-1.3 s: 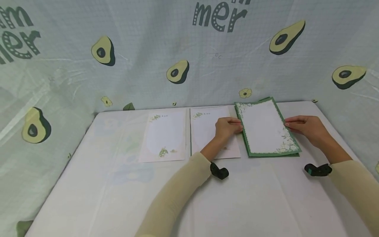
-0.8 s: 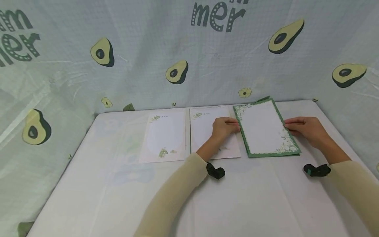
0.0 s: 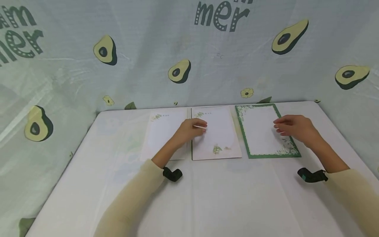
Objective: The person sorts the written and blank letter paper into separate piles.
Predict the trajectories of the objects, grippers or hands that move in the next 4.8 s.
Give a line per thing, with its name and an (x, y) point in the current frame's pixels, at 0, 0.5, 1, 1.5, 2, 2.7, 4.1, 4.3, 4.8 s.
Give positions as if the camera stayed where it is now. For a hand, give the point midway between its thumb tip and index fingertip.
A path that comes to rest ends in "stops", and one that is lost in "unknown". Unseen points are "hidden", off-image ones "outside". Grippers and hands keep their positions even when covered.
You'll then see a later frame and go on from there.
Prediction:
pale pink floral letter paper: (215, 132) (215, 132) (215, 132) (215, 132) (214, 132) (212, 133) (212, 131) (211, 129) (207, 128)
left hand: (204, 128) (187, 127) (187, 126) (188, 128) (189, 128) (189, 126) (189, 124) (187, 123) (183, 124)
right hand: (272, 125) (247, 127) (236, 128) (233, 128) (232, 128) (228, 126) (229, 126) (229, 124) (226, 124)

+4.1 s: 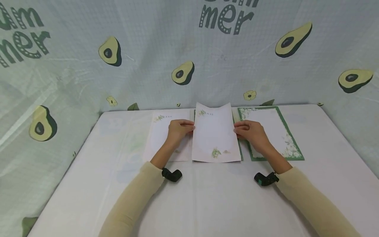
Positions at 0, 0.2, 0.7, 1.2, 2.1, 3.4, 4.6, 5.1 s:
pale pink floral letter paper: (215, 133) (214, 131) (210, 130) (205, 130) (193, 128) (180, 128) (174, 129) (169, 132)
left hand: (192, 125) (190, 125) (186, 125) (181, 125) (169, 124) (156, 125) (151, 124) (147, 126)
right hand: (232, 127) (232, 126) (229, 125) (224, 125) (212, 123) (198, 124) (192, 127) (187, 129)

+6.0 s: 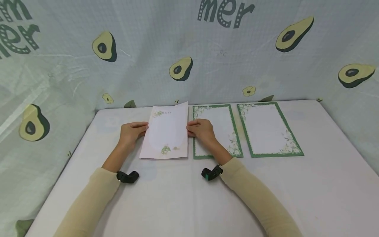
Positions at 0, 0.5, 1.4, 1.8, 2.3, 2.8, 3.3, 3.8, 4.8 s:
left hand: (146, 125) (145, 126) (145, 127) (145, 127) (148, 126) (161, 130) (173, 129) (188, 127) (191, 126)
right hand: (185, 126) (184, 128) (184, 129) (185, 127) (202, 124) (225, 123) (237, 124) (236, 126) (232, 124)

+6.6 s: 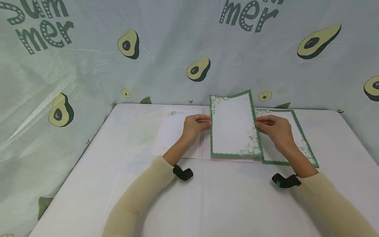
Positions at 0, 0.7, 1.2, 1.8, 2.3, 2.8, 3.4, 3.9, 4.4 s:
green-bordered floral letter paper: (234, 125) (252, 125) (269, 130) (278, 130) (282, 131) (283, 131) (284, 131) (286, 132) (288, 131)
left hand: (209, 120) (225, 120) (241, 124) (248, 125) (252, 125) (254, 126) (255, 126) (257, 126) (259, 126)
right hand: (254, 121) (275, 124) (292, 129) (300, 131) (305, 131) stops

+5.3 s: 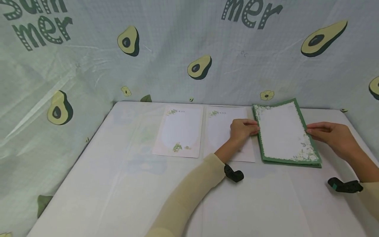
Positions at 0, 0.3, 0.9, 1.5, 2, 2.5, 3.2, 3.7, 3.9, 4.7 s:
left hand: (256, 126) (257, 127) (259, 129) (249, 124) (217, 124) (199, 124) (201, 126) (202, 126) stops
right hand: (303, 131) (303, 131) (306, 132) (308, 131) (294, 132) (265, 132) (255, 133) (252, 130) (252, 130) (249, 130)

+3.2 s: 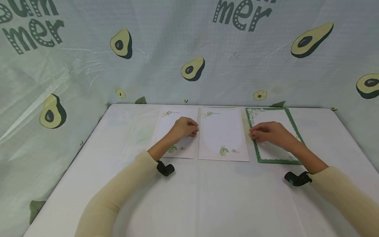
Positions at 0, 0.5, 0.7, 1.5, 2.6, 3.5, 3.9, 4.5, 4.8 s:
pale pink floral letter paper: (223, 132) (223, 132) (223, 132) (222, 133) (220, 128) (213, 127) (210, 126) (207, 125) (202, 124)
left hand: (195, 127) (196, 127) (197, 127) (198, 127) (196, 123) (188, 122) (186, 122) (181, 121) (178, 121)
right hand: (249, 133) (245, 131) (245, 130) (242, 130) (239, 124) (232, 123) (231, 123) (227, 122) (223, 123)

